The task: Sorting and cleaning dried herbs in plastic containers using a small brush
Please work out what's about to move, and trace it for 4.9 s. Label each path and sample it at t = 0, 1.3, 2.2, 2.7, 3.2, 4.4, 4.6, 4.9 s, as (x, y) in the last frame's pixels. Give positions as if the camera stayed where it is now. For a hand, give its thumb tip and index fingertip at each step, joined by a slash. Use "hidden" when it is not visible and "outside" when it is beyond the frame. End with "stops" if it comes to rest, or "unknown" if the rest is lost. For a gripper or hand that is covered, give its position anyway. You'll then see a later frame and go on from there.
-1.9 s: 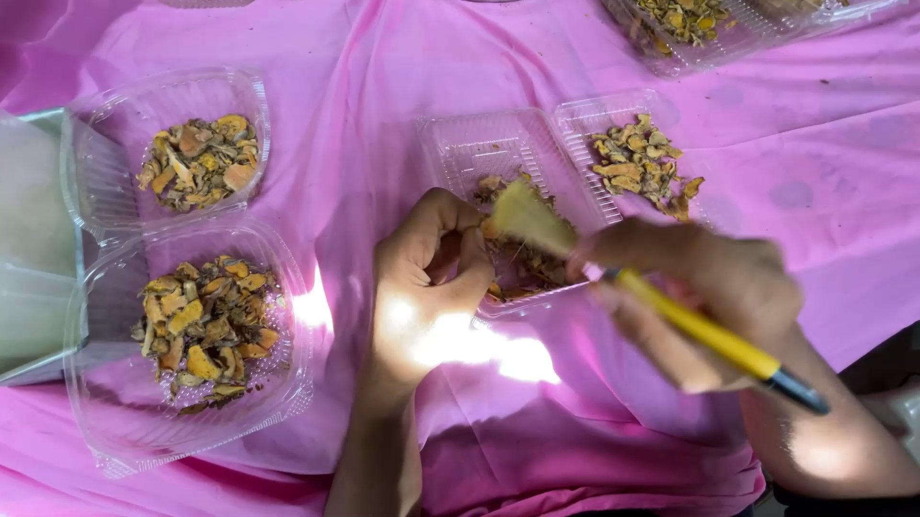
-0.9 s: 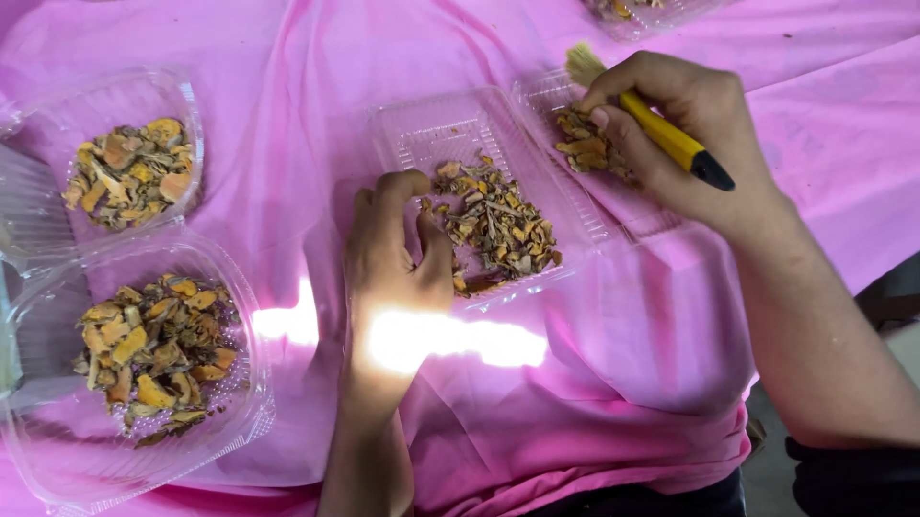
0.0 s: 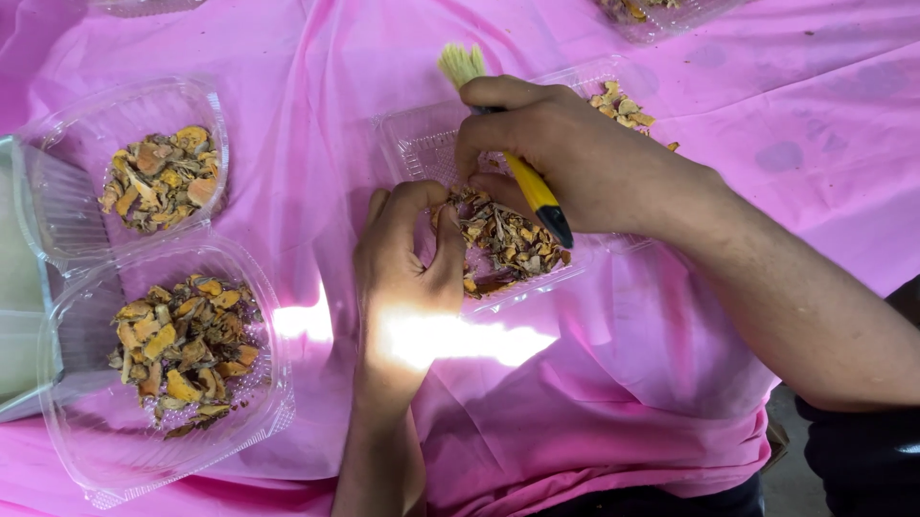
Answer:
small brush with yellow and black handle: (515, 161) (632, 253) (596, 231) (544, 222) (593, 221) (551, 219) (668, 140) (688, 165)
small tan dried herb piece: hidden (448, 225) (459, 215) (468, 219) (462, 209) (469, 206) (580, 122) hidden
left hand: (440, 215)/(447, 201) (443, 232)/(457, 238) (445, 238)/(457, 245) (463, 233)/(461, 221) (456, 223)/(460, 216) (460, 224)/(470, 211) (470, 221)/(470, 192) (440, 224)/(448, 197)
right hand: (464, 181)/(476, 187) (579, 262)/(551, 245) (554, 203)/(526, 209) (483, 227)/(478, 209) (524, 196)/(517, 160) (468, 214)/(470, 210) (579, 131)/(587, 118) (640, 151)/(586, 134)

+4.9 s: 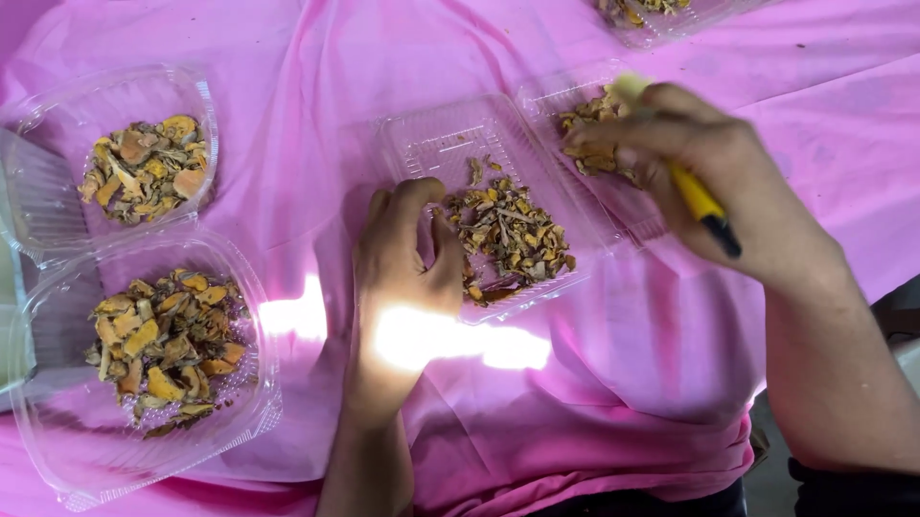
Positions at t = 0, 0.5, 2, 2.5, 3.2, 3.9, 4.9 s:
small brush with yellow and black handle: (681, 175) (608, 229) (580, 232) (583, 217) (602, 253) (581, 287) (616, 303)
thin dried herb sliver: hidden hidden hidden (516, 237) (515, 254) (492, 258) (476, 233)
left hand: (433, 226)/(442, 199) (427, 226)/(441, 204) (436, 227)/(449, 214) (447, 222)/(455, 206) (503, 264)/(513, 257) (486, 282)/(483, 289) (470, 253)/(472, 259)
right hand: (634, 159)/(582, 140) (553, 251)/(526, 233) (530, 260)/(524, 254) (520, 242)/(518, 235) (519, 258)/(532, 236) (517, 276)/(505, 254) (557, 278)/(554, 266)

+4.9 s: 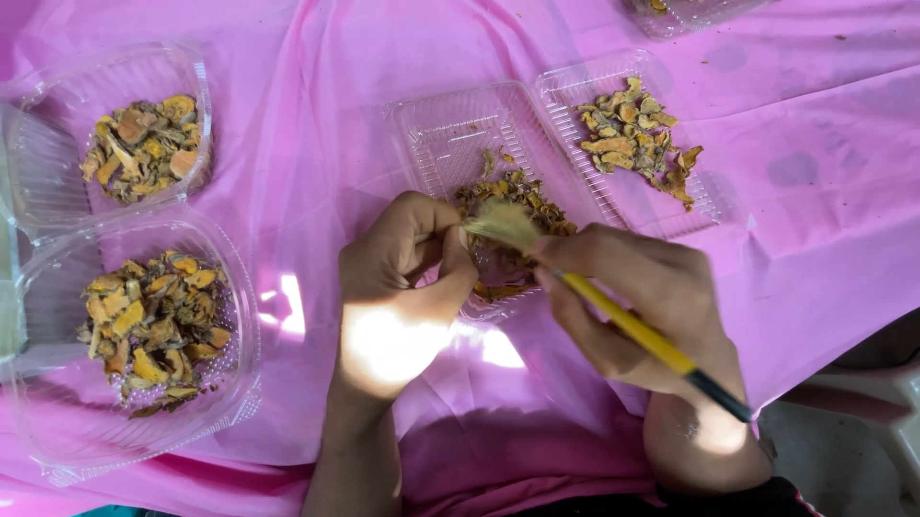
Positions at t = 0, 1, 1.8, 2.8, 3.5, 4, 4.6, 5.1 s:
small brush with yellow and black handle: (607, 307) (629, 289) (625, 283) (586, 344) (636, 282) (725, 156) (561, 187) (590, 193)
thin dried herb sliver: (466, 227) (453, 236) (533, 274) (453, 226) (548, 258) (640, 130) hidden hidden
left hand: (460, 248)/(460, 255) (443, 267)/(446, 254) (499, 282)/(513, 275) (449, 240)/(464, 240) (494, 270)/(500, 265) (453, 236)/(423, 192) (424, 244)/(415, 203) (471, 239)/(480, 227)
right hand: (546, 278)/(543, 265) (587, 252)/(566, 253) (558, 278)/(552, 265) (529, 302)/(517, 285) (559, 261)/(552, 266) (650, 127)/(646, 143) (530, 201)/(510, 194) (511, 208)/(511, 207)

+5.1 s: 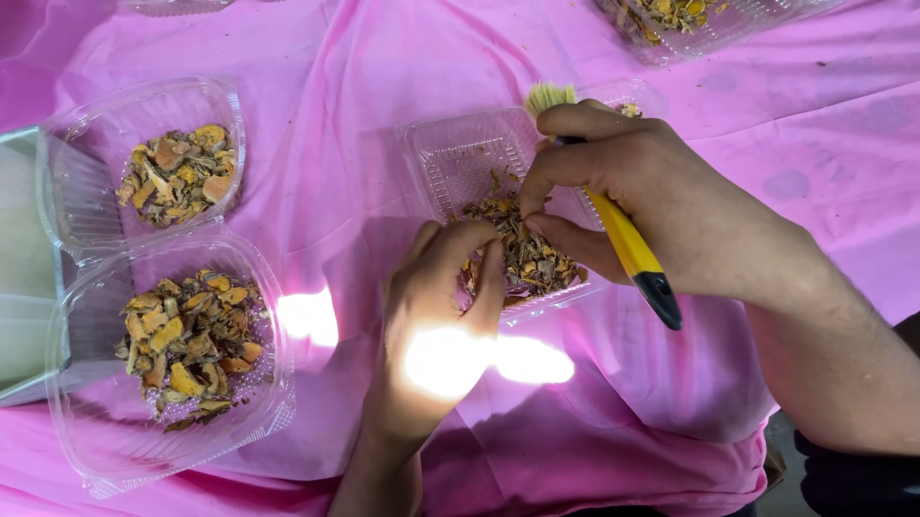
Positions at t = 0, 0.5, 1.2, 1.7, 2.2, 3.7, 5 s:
small brush with yellow and black handle: (607, 210) (601, 209) (606, 315) (620, 294) (581, 273) (627, 335) (605, 265)
small yellow-brown dried herb piece: (525, 223) (506, 232) (465, 232) (464, 226) (494, 244) (475, 240) hidden
left hand: (494, 253)/(501, 242) (499, 254)/(509, 255) (468, 238)/(472, 236) (460, 253)/(468, 257) (491, 262)/(486, 287) (468, 262)/(472, 249) (450, 244)/(462, 213)
right hand: (532, 224)/(533, 223) (507, 226)/(517, 231) (552, 281)/(543, 254) (566, 244)/(547, 238) (523, 265)/(512, 231) (566, 303)/(582, 264) (543, 274)/(542, 277)

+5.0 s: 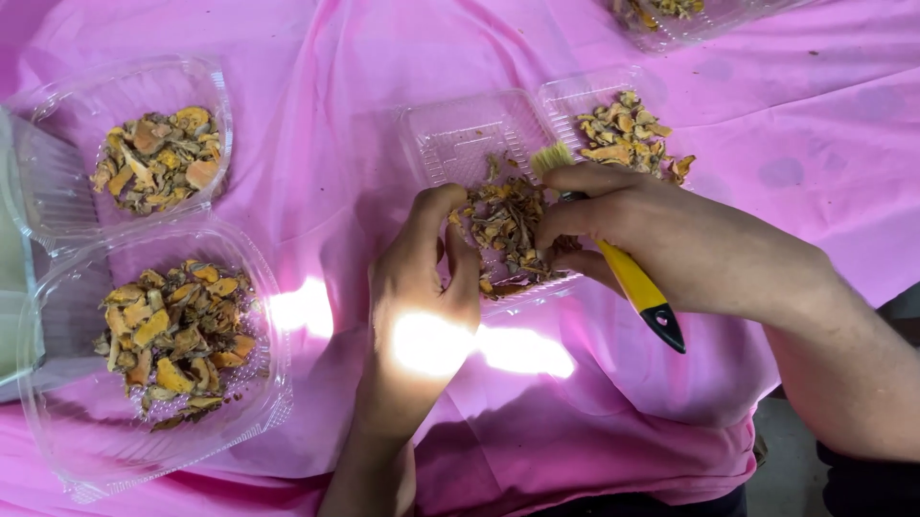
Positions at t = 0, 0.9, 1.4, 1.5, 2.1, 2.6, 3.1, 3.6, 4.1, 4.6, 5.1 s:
small brush with yellow and black handle: (609, 253) (618, 253) (635, 280) (705, 315) (704, 320) (706, 325) (613, 261) (614, 281) (604, 321) (685, 226) (730, 162)
small pale dried herb piece: hidden (513, 241) (505, 248) (500, 249) (496, 238) (487, 240) (508, 239) (490, 238) (464, 234) (482, 249) hidden
left hand: (451, 232)/(463, 199) (504, 264)/(509, 264) (498, 292)/(493, 278) (493, 270)/(493, 268) (491, 269)/(490, 272) (479, 264)/(478, 262) (489, 260)/(493, 266) (482, 256)/(483, 259) (473, 255)/(483, 261) (473, 270)/(476, 273) (459, 230)/(463, 208)
right hand: (546, 262)/(545, 265) (529, 240)/(516, 231) (547, 244)/(528, 203) (603, 260)/(642, 189) (600, 257)/(597, 232) (614, 271)/(586, 258) (532, 243)/(524, 230) (550, 236)/(541, 184) (546, 307)/(532, 281) (606, 197)/(592, 188) (642, 149)/(663, 136)

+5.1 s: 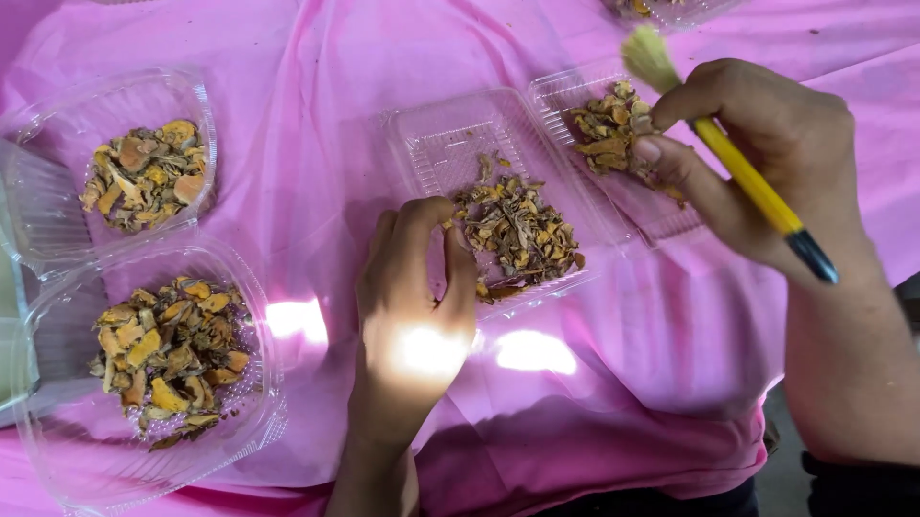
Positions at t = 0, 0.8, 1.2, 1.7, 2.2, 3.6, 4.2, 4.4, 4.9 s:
small brush with yellow and black handle: (727, 154) (605, 232) (642, 211) (618, 252) (647, 304) (656, 255) (669, 283) (706, 271) (653, 325)
small pale yellow dried herb piece: hidden hidden (545, 234) (497, 252) (471, 236) (540, 230) (571, 267) (539, 248) (503, 231)
left hand: (450, 236)/(452, 213) (450, 245)/(459, 224) (481, 255)/(486, 234) (486, 272)/(489, 283) (463, 258)/(467, 263) (519, 258)/(521, 249) (547, 277)/(569, 276) (514, 270)/(541, 263) (503, 248)/(511, 245)
right hand: (635, 143)/(656, 129) (590, 237)/(585, 253) (559, 231)/(548, 227) (532, 231)/(509, 218) (565, 277)/(570, 252) (580, 235)/(564, 214) (589, 258)/(582, 241) (656, 233)/(640, 189) (582, 296)/(590, 266)

